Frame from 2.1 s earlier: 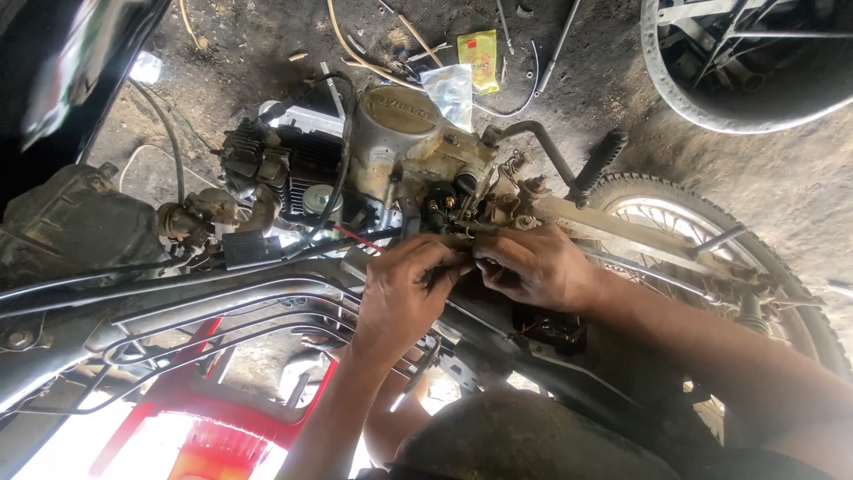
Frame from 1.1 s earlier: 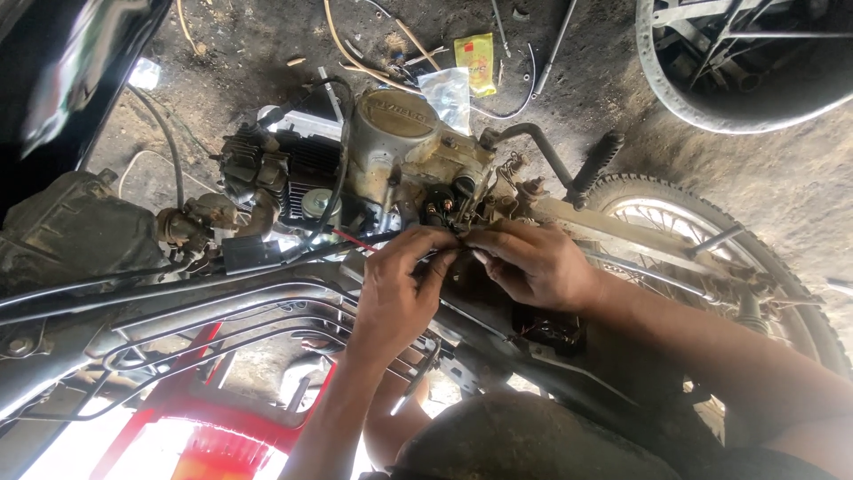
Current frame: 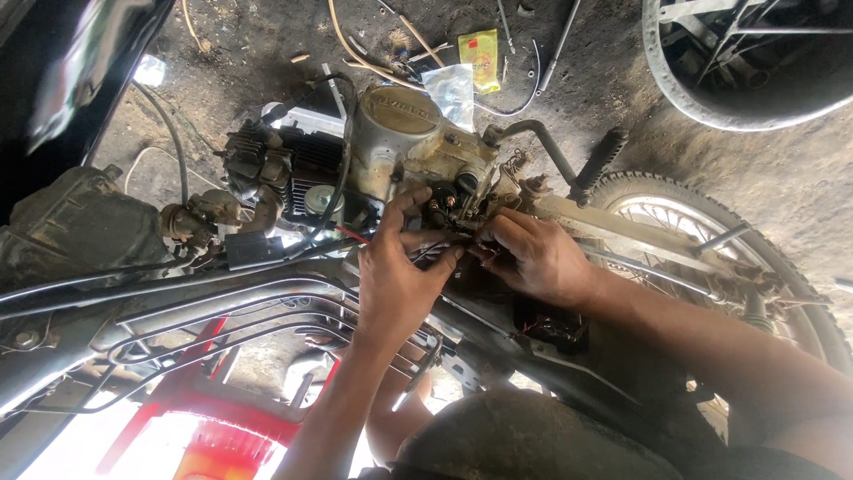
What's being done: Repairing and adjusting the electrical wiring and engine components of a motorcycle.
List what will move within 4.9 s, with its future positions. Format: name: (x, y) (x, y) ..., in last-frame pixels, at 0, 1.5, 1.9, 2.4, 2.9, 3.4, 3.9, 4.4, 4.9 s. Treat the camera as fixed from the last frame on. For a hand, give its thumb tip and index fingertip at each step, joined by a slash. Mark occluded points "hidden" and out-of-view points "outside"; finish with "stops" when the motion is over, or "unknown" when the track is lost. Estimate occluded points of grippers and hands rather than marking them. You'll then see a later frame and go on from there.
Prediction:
left hand: (461, 252)/(433, 195) (457, 254)/(447, 221) (467, 257)/(456, 240) (464, 252)/(462, 247) (466, 263)/(459, 245) (462, 262)/(449, 238) (472, 256)/(460, 244) (459, 275)/(463, 274) (443, 301)/(444, 292)
right hand: (475, 256)/(484, 240) (472, 255)/(473, 245) (477, 243)/(475, 235) (475, 250)/(470, 239) (477, 248)/(466, 240) (472, 249)/(470, 242) (475, 253)/(472, 243) (475, 262)/(470, 256) (469, 267)/(464, 263)

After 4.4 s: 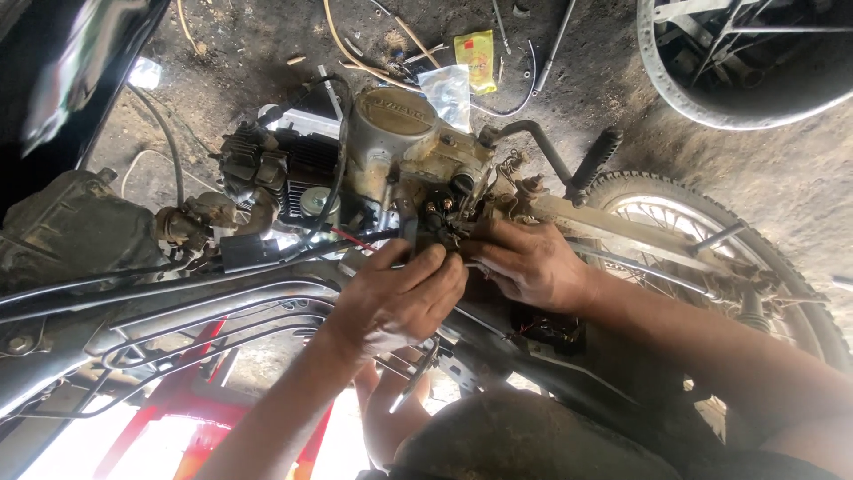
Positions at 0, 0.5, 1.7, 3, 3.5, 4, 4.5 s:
left hand: (454, 274)/(458, 273) (438, 300)/(439, 291) (444, 274)/(453, 275) (451, 269)/(438, 262) (447, 272)/(445, 270) (448, 270)/(446, 264) (446, 263)/(441, 253)
right hand: (470, 260)/(465, 255) (464, 265)/(459, 262) (470, 266)/(460, 255) (468, 265)/(458, 253) (464, 272)/(452, 264) (458, 275)/(447, 265) (468, 261)/(451, 245)

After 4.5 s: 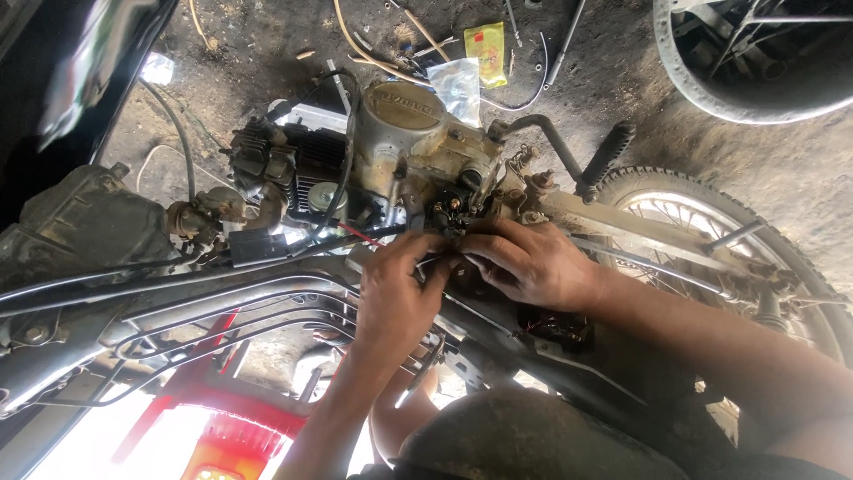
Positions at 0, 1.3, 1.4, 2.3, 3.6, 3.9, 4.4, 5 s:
left hand: (453, 261)/(448, 250) (444, 260)/(448, 269) (450, 265)/(451, 270) (442, 254)/(437, 258) (457, 256)/(455, 269) (467, 258)/(460, 267) (466, 257)/(464, 263) (461, 245)/(458, 249)
right hand: (475, 260)/(458, 243) (473, 260)/(459, 249) (469, 264)/(459, 256) (489, 256)/(487, 249) (480, 268)/(481, 269) (480, 279)/(479, 281) (480, 278)/(486, 278) (473, 305)/(487, 295)

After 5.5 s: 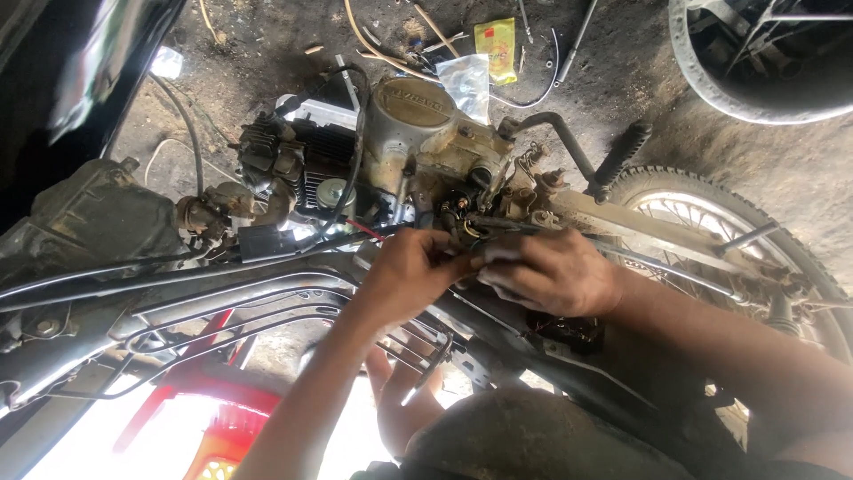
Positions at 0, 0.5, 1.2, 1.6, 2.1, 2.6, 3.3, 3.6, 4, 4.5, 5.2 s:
left hand: (475, 269)/(465, 273) (459, 289)/(451, 278) (483, 267)/(483, 256) (452, 258)/(461, 230) (466, 273)/(465, 252) (470, 267)/(459, 217) (446, 229)/(441, 244) (428, 232)/(431, 245) (424, 238)/(426, 237) (454, 251)/(456, 243) (340, 299)/(335, 291)
right hand: (489, 280)/(487, 274) (490, 283)/(496, 291) (484, 291)/(499, 291) (489, 281)/(498, 281) (493, 276)/(480, 269) (492, 255)/(477, 253) (477, 257)/(471, 244) (481, 254)/(473, 244) (479, 252)/(470, 244) (480, 252)/(469, 241) (500, 240)/(484, 237)

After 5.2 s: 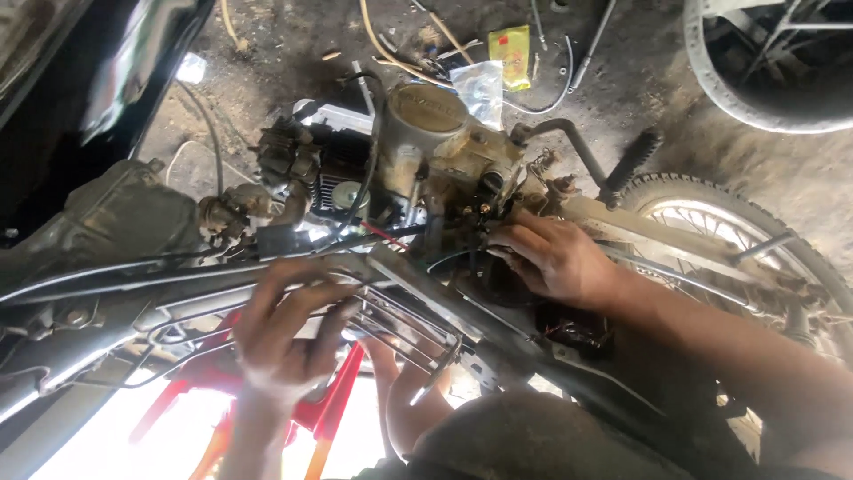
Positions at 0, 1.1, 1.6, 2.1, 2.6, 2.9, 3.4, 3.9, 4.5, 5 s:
left hand: (350, 298)/(344, 290) (434, 211)/(440, 220) (475, 240)/(466, 238) (450, 240)/(454, 232) (464, 246)/(465, 233) (476, 244)/(470, 247) (465, 256)/(469, 250) (467, 250)/(470, 238) (476, 280)/(464, 273) (428, 264)/(428, 251)

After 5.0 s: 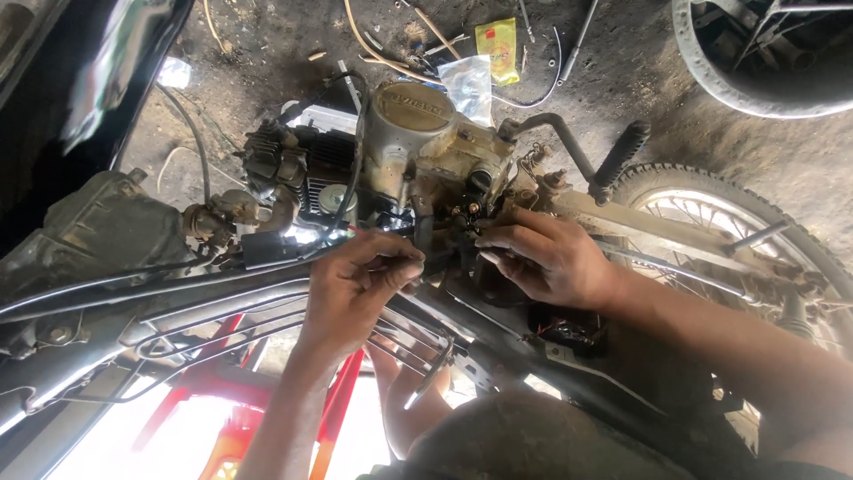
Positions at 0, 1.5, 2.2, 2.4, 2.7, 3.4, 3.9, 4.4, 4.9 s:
black electrical wire bundle: (468, 249) (506, 236) (510, 238) (509, 241) (499, 244) (491, 245) (479, 245) stops
left hand: (417, 270)/(417, 257) (487, 245)/(493, 253) (497, 255)/(490, 268) (494, 258)/(485, 271) (479, 255)/(476, 269) (474, 265)/(466, 229) (416, 226)/(421, 218) (455, 260)/(449, 235) (458, 266)/(466, 264)
right hand: (491, 249)/(475, 241) (528, 240)/(518, 229) (527, 225)/(514, 226) (532, 222)/(512, 227) (507, 271)/(496, 236) (489, 276)/(486, 259) (492, 269)/(488, 262) (493, 268)/(495, 264) (507, 262)/(496, 241)

